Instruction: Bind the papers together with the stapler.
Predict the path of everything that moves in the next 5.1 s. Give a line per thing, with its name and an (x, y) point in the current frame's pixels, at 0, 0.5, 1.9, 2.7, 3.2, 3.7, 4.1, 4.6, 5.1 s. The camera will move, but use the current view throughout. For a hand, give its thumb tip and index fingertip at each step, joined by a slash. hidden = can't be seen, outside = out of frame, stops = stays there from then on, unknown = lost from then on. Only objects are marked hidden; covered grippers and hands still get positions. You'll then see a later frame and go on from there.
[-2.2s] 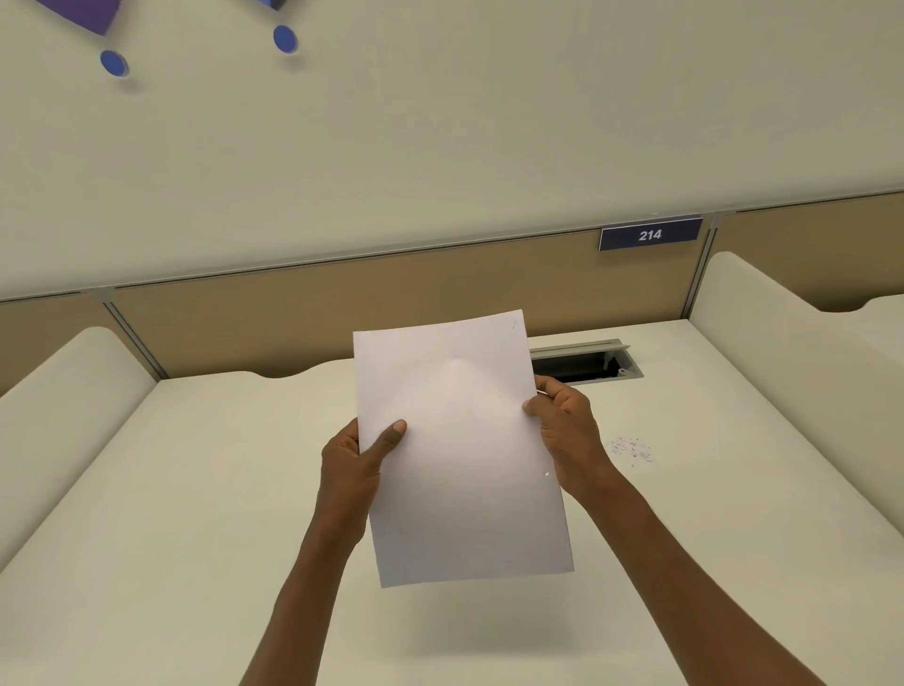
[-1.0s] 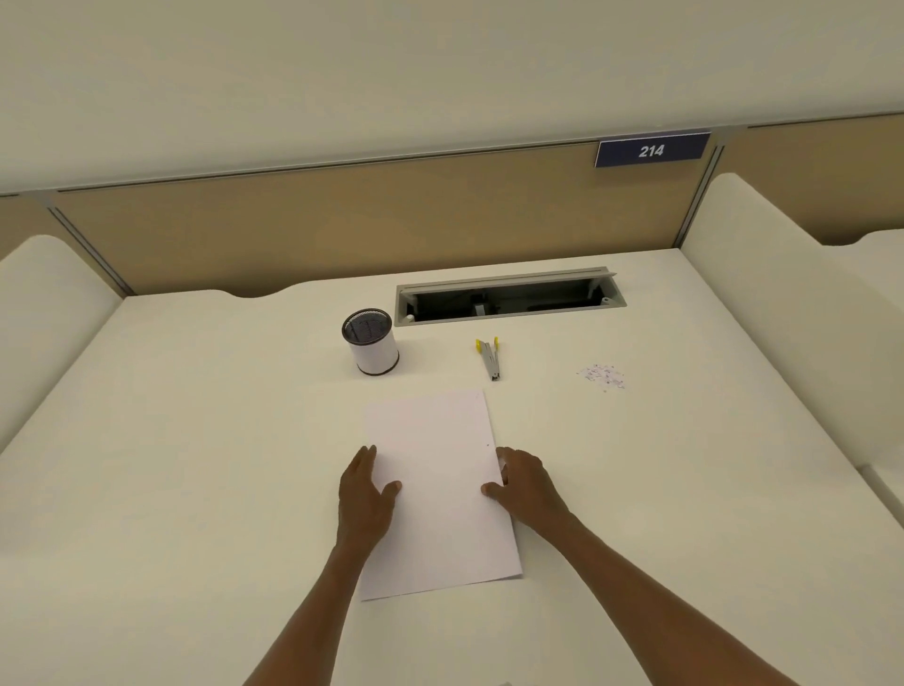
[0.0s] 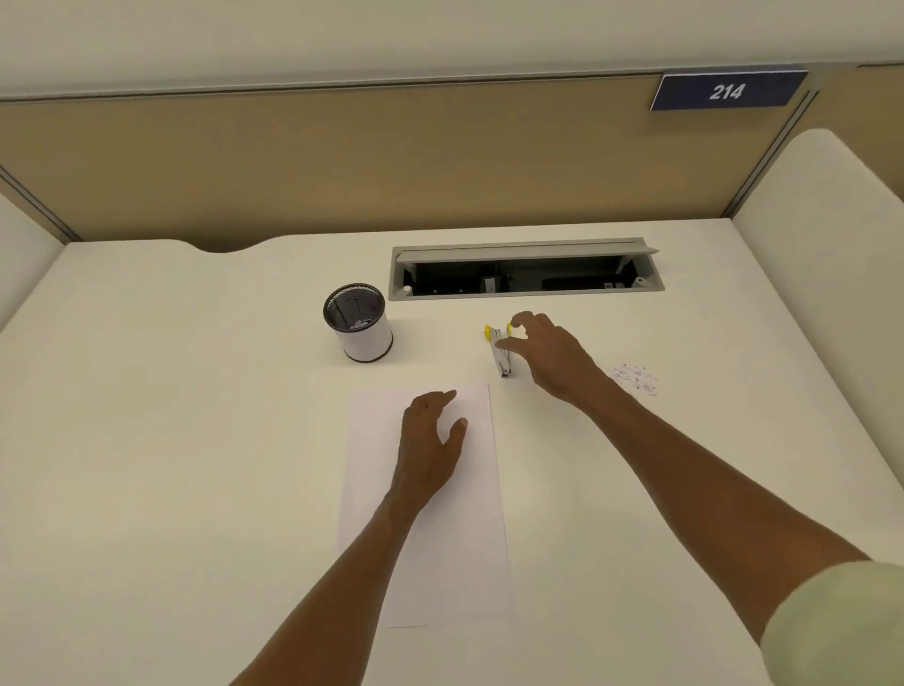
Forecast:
silver and yellow stapler: (500, 349) (502, 363) (497, 391) (503, 397) (499, 398) (497, 396) (492, 396) (487, 397) (498, 398)
left hand: (460, 426)/(453, 397) (466, 430)/(465, 405) (472, 431)/(467, 405) (474, 431)/(465, 401) (478, 428)/(467, 389) (482, 426)/(467, 385) (485, 427)/(467, 388) (487, 428)/(469, 387) (481, 422)/(466, 385)
right hand: (544, 356)/(504, 340) (510, 367)/(516, 359) (489, 388)/(492, 391) (498, 398)/(499, 398) (497, 404)/(487, 389) (495, 401)/(485, 391) (504, 398)/(484, 388) (496, 398)/(477, 399) (497, 403)/(486, 389)

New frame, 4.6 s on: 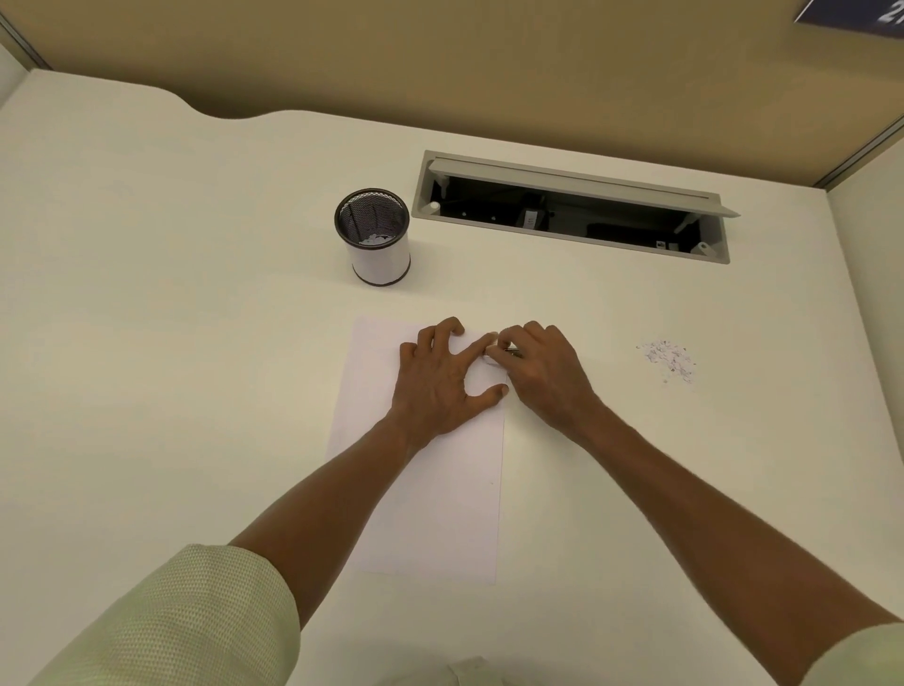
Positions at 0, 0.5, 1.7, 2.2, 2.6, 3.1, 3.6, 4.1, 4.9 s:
silver and yellow stapler: (508, 351) (519, 354) (516, 353) (513, 348) (518, 354) (523, 361) (504, 350) (515, 347) (532, 343)
left hand: (501, 384)/(488, 335) (496, 376)/(486, 332) (496, 377)/(487, 332) (496, 378)/(487, 333) (497, 378)/(487, 333) (497, 378)/(487, 332) (497, 378)/(485, 333) (497, 378)/(487, 335) (482, 390)/(471, 348)
right hand: (519, 355)/(496, 350) (516, 359)/(507, 340) (521, 358)/(506, 340) (526, 348)/(504, 341) (527, 346)/(503, 343) (526, 368)/(513, 343) (527, 358)/(500, 341) (530, 352)/(497, 342) (524, 355)/(522, 344)

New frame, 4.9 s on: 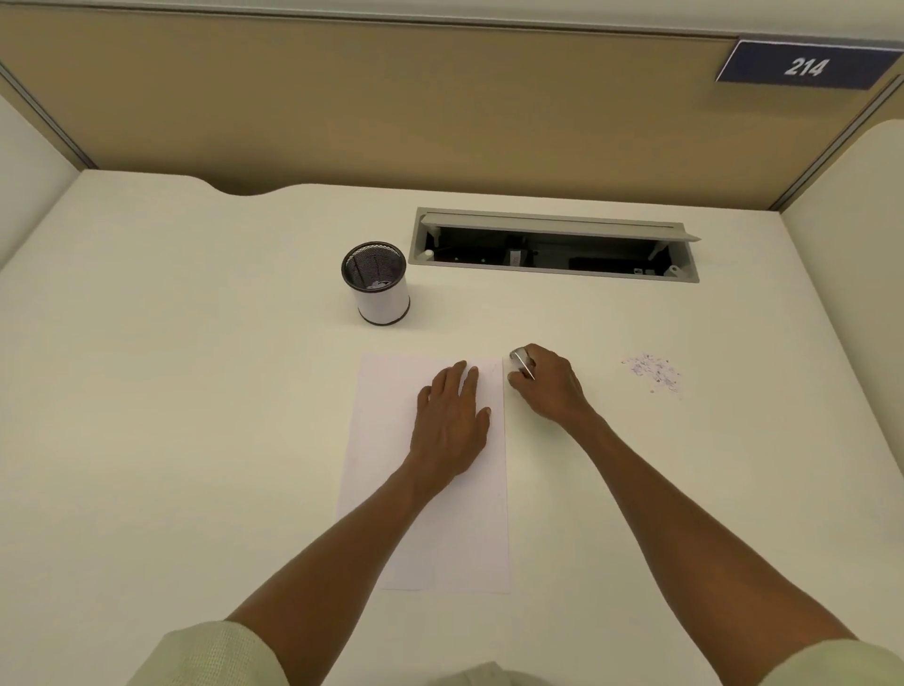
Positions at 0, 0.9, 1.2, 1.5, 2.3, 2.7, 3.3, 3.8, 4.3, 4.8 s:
stack of white printed papers: (428, 470) (428, 470) (428, 470) (422, 474) (441, 470) (410, 487) (403, 489) (398, 492) (397, 495) (390, 497)
silver and yellow stapler: (524, 365) (517, 379) (527, 390) (527, 397) (500, 407) (518, 429) (517, 429) (512, 422) (512, 423) (504, 438)
left hand: (482, 412)/(469, 374) (485, 411)/(475, 387) (472, 410)/(470, 384) (467, 401)/(465, 376) (462, 384)/(473, 388) (488, 410)/(479, 391) (494, 411)/(496, 405) (492, 416)/(502, 409) stops
right hand: (517, 376)/(515, 367) (500, 381)/(511, 363) (505, 392)/(519, 383) (506, 394)/(517, 389) (488, 405)/(491, 398) (502, 418)/(510, 408) (511, 418)/(512, 410) (502, 408)/(502, 422) (510, 412)/(504, 444) (509, 417)/(496, 436)

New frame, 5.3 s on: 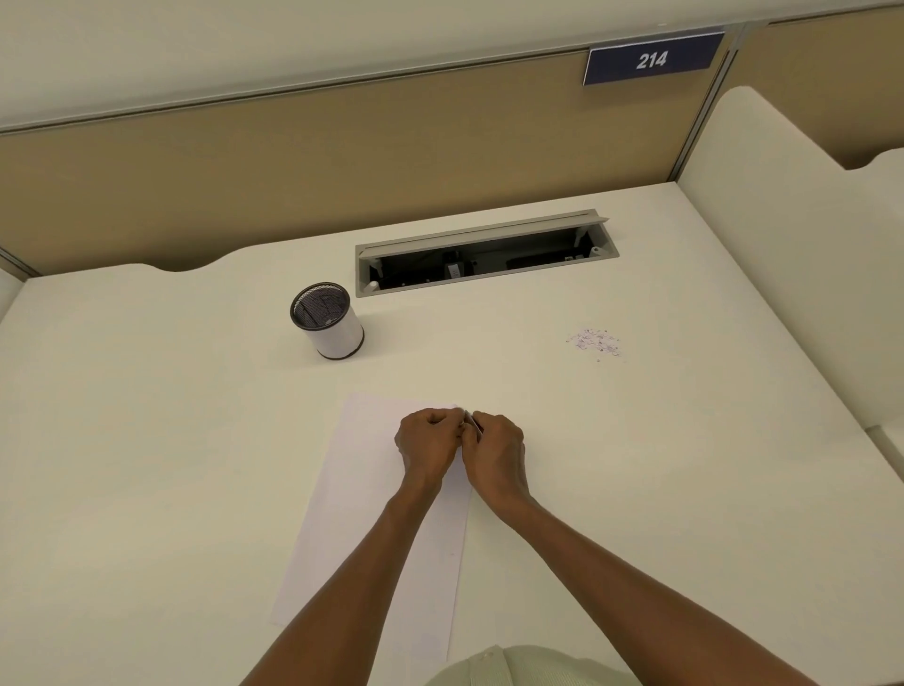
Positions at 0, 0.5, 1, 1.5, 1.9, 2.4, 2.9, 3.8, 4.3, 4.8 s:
stack of white printed papers: (379, 518) (382, 515) (374, 506) (373, 504) (372, 502) (376, 502) (384, 499) (373, 495) (378, 496) (380, 497)
silver and yellow stapler: (475, 426) (475, 425) (473, 438) (479, 423) (475, 422) (498, 427) (490, 396) (500, 380) (479, 349) (456, 325)
left hand: (455, 416)/(461, 439) (453, 416)/(463, 423) (450, 417)/(457, 421) (460, 421)/(468, 429) (462, 422)/(472, 431) (456, 415)/(465, 427) (461, 404)/(468, 422) (423, 399)/(432, 405) (418, 402)/(424, 403) (416, 402)/(424, 407)
right hand: (473, 421)/(474, 449) (472, 412)/(463, 437) (473, 419)/(466, 439) (484, 423)/(485, 448) (488, 426)/(483, 442) (494, 417)/(493, 413) (475, 406)/(482, 390) (489, 386)/(495, 383) (476, 343)/(480, 344) (454, 321)/(464, 321)

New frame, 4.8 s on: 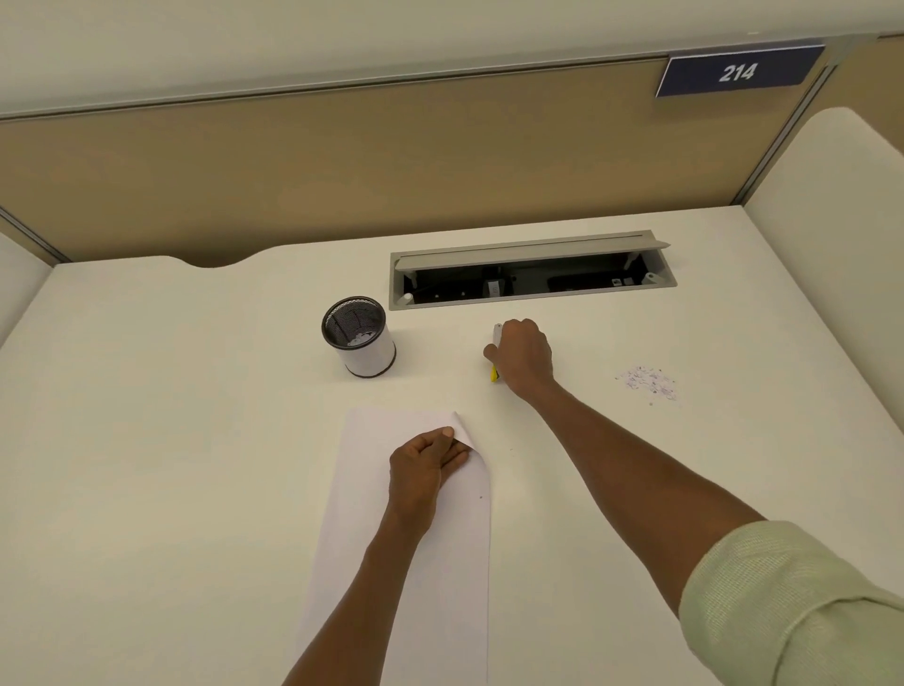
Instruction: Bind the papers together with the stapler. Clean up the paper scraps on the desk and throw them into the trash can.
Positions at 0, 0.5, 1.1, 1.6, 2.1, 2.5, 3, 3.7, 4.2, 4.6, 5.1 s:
stack of white printed papers: (405, 537) (405, 535) (402, 538) (402, 538) (402, 537) (401, 540) (453, 496) (497, 457) (484, 427) (488, 403) (486, 413)
left hand: (449, 434)/(457, 439) (448, 436)/(457, 440) (450, 438)/(456, 439) (450, 437)/(456, 441) (448, 437)/(456, 441) (444, 441)/(451, 443) (426, 402)/(452, 419) (367, 331)/(366, 320) (350, 327)/(347, 316) (350, 295)/(345, 291) (355, 279)/(344, 261)
right hand: (494, 347)/(505, 347) (535, 368)/(528, 365) (535, 463)/(520, 452) (617, 456)/(602, 449) (639, 407)/(630, 416) (596, 403)/(604, 410) (509, 443)/(492, 393) (543, 422)/(550, 401) (562, 394)/(559, 397) (581, 374)/(574, 386) (581, 378)/(573, 376)

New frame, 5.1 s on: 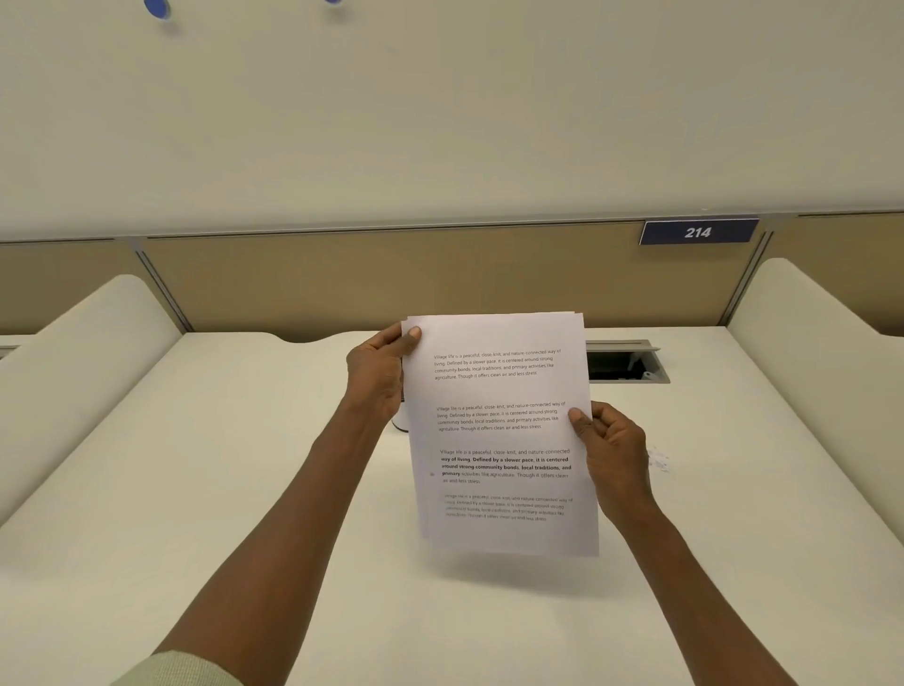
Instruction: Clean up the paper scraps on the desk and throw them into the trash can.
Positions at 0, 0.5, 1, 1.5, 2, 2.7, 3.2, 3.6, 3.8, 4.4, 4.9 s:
stack of white printed papers: (501, 434) (517, 425) (503, 412) (495, 447) (492, 442) (495, 446) (470, 406) (484, 411) (502, 425) (499, 437) (496, 462)
left hand: (422, 333)/(416, 324) (460, 384)/(462, 375) (449, 401)/(451, 391) (452, 424)/(443, 412) (450, 418)/(437, 403) (452, 459)/(451, 447) (442, 434)/(437, 414) (460, 444)/(457, 446) (413, 418)/(342, 436) (432, 456)/(422, 454) (434, 493)/(422, 481)
right hand: (570, 413)/(565, 413) (573, 416)/(577, 404) (560, 409)/(560, 401) (544, 428)/(550, 413) (540, 421)/(548, 403) (530, 461)/(537, 445) (547, 451)/(599, 430) (550, 446)/(558, 426) (573, 449)/(578, 433) (572, 456)/(573, 444) (557, 498)/(565, 480)

